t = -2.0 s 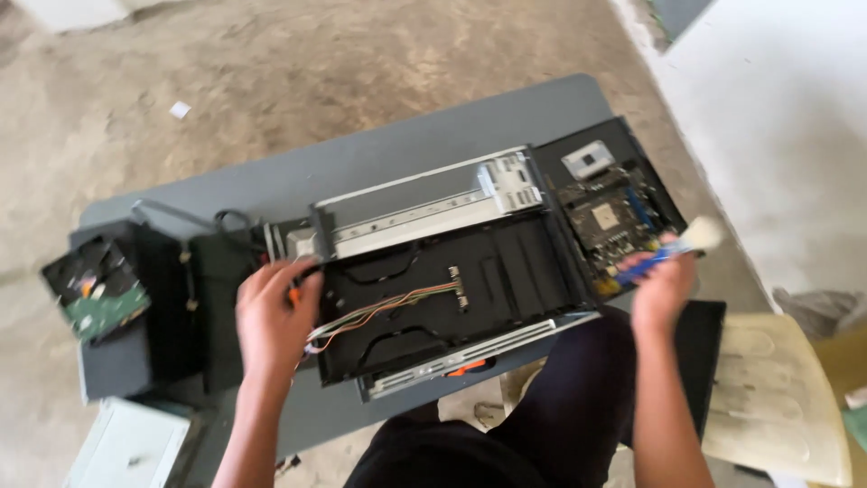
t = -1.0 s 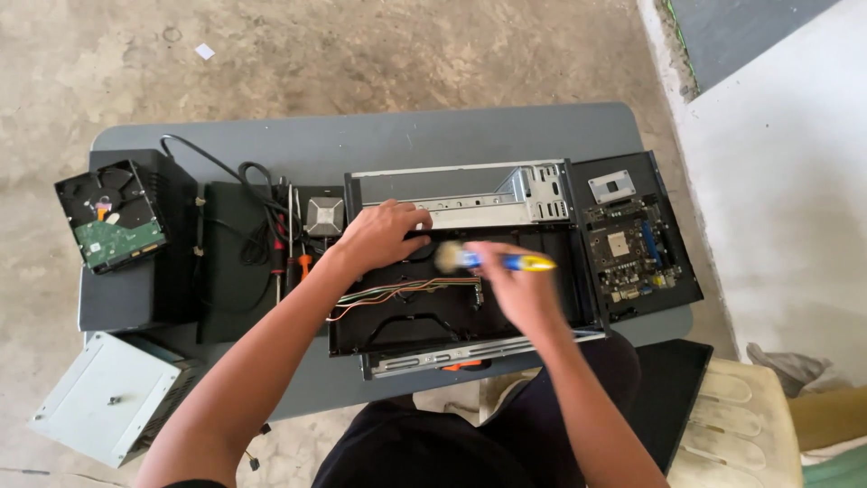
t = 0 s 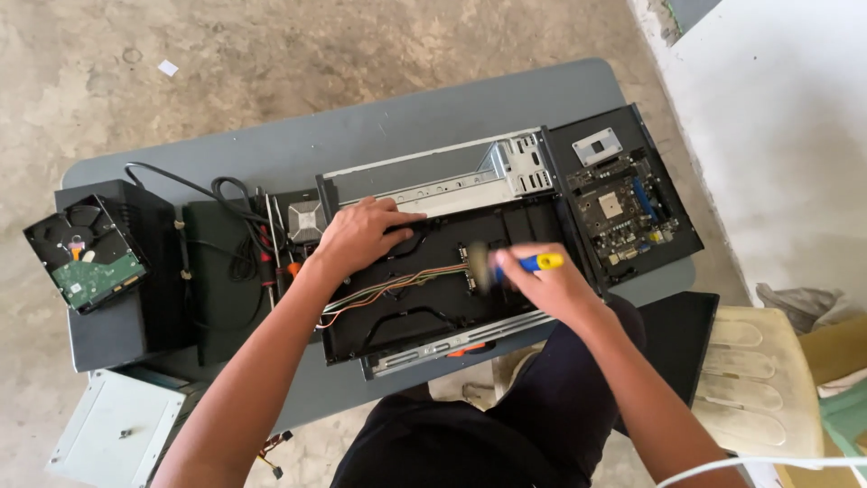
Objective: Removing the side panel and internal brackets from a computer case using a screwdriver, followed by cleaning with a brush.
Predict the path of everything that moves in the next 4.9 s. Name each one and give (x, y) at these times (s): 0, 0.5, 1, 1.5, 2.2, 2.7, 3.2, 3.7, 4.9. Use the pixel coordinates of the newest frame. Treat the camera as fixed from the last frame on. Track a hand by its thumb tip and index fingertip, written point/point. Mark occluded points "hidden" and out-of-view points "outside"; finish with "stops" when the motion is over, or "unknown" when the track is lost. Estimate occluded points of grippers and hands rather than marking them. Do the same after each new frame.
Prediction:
paintbrush with blue and yellow handle: (515, 266) (536, 287) (554, 260) (544, 257) (550, 233) (593, 224) (583, 233) (564, 257) (525, 302)
right hand: (503, 260)/(499, 273) (525, 276)/(521, 284) (542, 246)/(541, 260) (523, 255)/(536, 287) (546, 226)/(537, 229) (582, 202)/(570, 207) (568, 224)/(570, 238) (545, 250)/(536, 266) (510, 288)/(499, 303)

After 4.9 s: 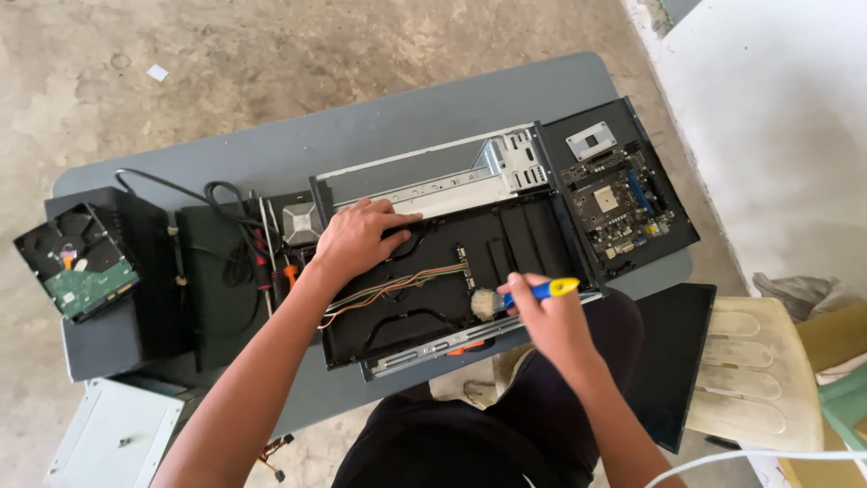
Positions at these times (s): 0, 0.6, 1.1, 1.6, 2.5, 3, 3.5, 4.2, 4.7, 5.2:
paintbrush with blue and yellow handle: (524, 296) (525, 309) (533, 306) (537, 302) (538, 294) (535, 296) (544, 292) (544, 296) (510, 301) (505, 295)
left hand: (407, 236)/(412, 221) (356, 242)/(364, 222) (337, 294)/(335, 280) (286, 270)/(280, 265) (250, 343)/(244, 343) (249, 345)/(244, 343) (252, 353)/(242, 347) (301, 290)/(277, 268) (338, 284)/(329, 278) (336, 282)/(330, 282)
right hand: (509, 281)/(499, 297) (508, 294)/(495, 306) (520, 287)/(504, 299) (524, 285)/(507, 297) (532, 278)/(514, 289) (531, 278)/(513, 289) (535, 275)/(519, 283) (531, 286)/(522, 293) (495, 286)/(485, 293) (497, 284)/(494, 299)

